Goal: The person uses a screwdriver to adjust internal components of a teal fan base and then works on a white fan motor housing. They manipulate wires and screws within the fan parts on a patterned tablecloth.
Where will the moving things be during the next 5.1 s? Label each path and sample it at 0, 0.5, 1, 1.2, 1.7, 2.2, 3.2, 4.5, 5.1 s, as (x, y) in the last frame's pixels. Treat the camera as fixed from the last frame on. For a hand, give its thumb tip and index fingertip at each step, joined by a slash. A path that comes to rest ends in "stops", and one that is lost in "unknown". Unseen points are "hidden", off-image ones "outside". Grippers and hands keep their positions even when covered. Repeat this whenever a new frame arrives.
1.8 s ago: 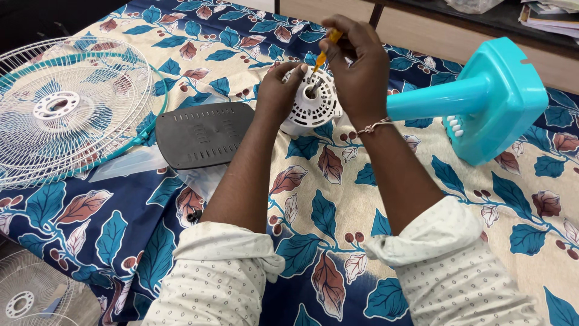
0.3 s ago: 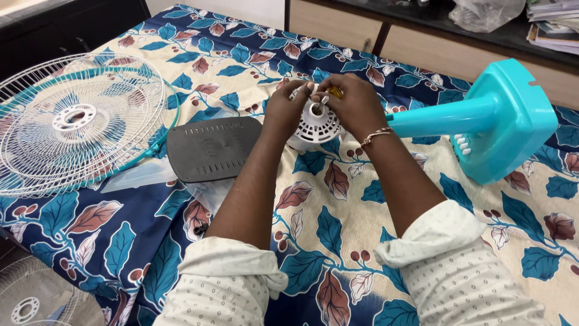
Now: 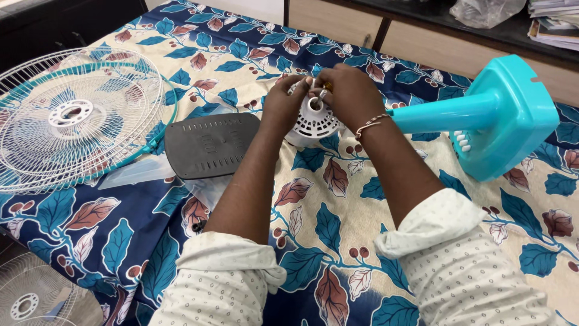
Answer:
yellow-handled screwdriver: (327, 87) (329, 85) hidden hidden hidden hidden (356, 86) (341, 75) (336, 75)
right hand: (317, 96)/(320, 84) (321, 94)/(316, 80) (321, 94)/(315, 84) (321, 93)/(314, 83) (328, 97)/(334, 94) (287, 179)/(285, 176) (351, 85)/(357, 72) (329, 70)/(355, 56) (328, 71)/(336, 50)

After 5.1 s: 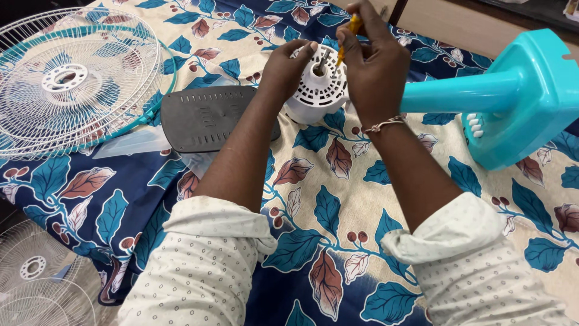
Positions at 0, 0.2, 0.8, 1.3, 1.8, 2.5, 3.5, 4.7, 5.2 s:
right hand: (339, 32)/(350, 6) (345, 24)/(360, 3) (341, 26)/(352, 3) (347, 30)/outside (336, 32)/(347, 3) (337, 29)/(342, 6) (328, 40)/(343, 7) (351, 27)/(355, 3) (328, 36)/(340, 4)

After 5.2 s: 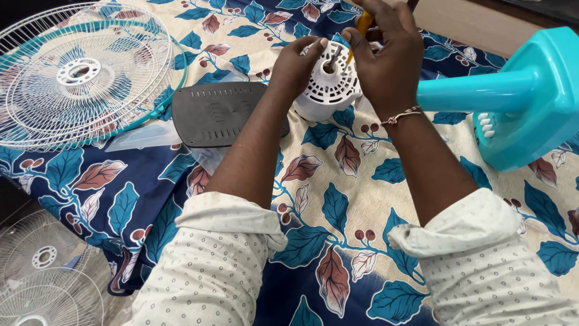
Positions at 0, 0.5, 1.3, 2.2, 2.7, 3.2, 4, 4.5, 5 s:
yellow-handled screwdriver: (359, 34) (356, 33) (359, 26) (362, 29) (370, 35) (363, 32) (365, 32) (377, 30) (353, 65)
right hand: (342, 32)/outside (344, 37)/(350, 7) (349, 17)/outside (349, 25)/outside (350, 31)/outside (359, 26)/outside (358, 30)/outside (370, 23)/outside (339, 76)/(353, 62)

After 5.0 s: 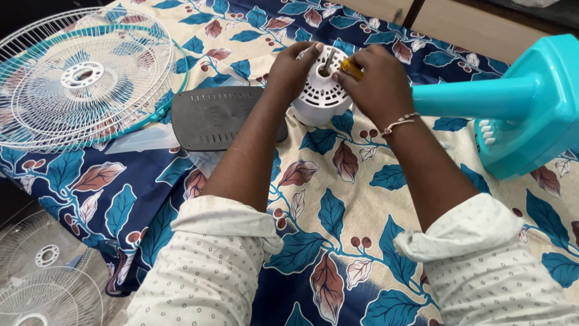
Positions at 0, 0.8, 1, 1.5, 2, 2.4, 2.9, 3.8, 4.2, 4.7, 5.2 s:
yellow-handled screwdriver: (350, 68) (332, 71) (331, 73) (343, 65) (346, 66) (346, 67) (338, 73) (339, 76) (300, 149) (303, 141) (346, 58)
right hand: (337, 78)/(351, 65) (333, 85)/(348, 67) (333, 88)/(347, 68) (334, 80)/(348, 63) (335, 81)/(347, 60) (336, 80)/(347, 61) (335, 86)/(343, 68) (334, 84)/(345, 65) (294, 155)/(295, 140) (292, 145)/(297, 131) (343, 47)/(354, 32)

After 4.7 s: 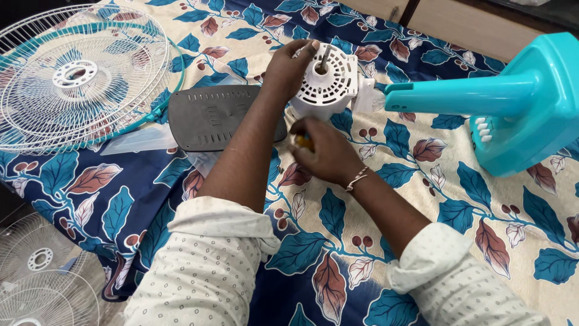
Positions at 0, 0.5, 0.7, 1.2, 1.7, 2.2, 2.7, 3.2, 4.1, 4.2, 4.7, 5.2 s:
yellow-handled screwdriver: (303, 142) (349, 58) (345, 57) (346, 56) (346, 58) (343, 58) (342, 56) (327, 54) (329, 50) (326, 53) (322, 50) (331, 56)
right hand: (292, 146)/(296, 131) (346, 48)/(357, 32) (342, 49)/(356, 31) (338, 46)/(357, 32) (334, 47)/(361, 39) (331, 44)/(359, 40) (326, 45)/(356, 40) (317, 49)/(328, 26) (319, 46)/(328, 18) (318, 43)/(323, 16) (309, 57)/(317, 22) (326, 48)/(319, 28)

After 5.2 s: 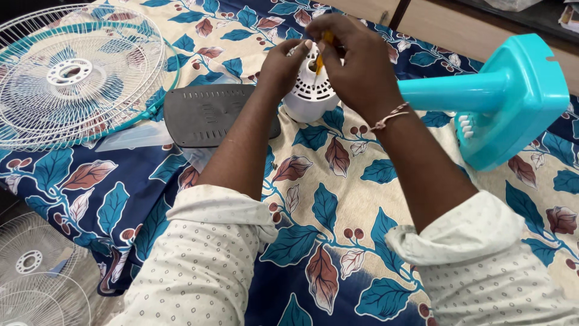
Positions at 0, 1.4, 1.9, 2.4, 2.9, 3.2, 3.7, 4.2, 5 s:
right hand: (318, 47)/(311, 28) (318, 38)/outside (308, 34)/(301, 13) (319, 41)/(323, 7) (315, 41)/(324, 8) (318, 39)/(318, 18) (318, 42)/(319, 12) (319, 40)/(321, 7) (322, 36)/(315, 12)

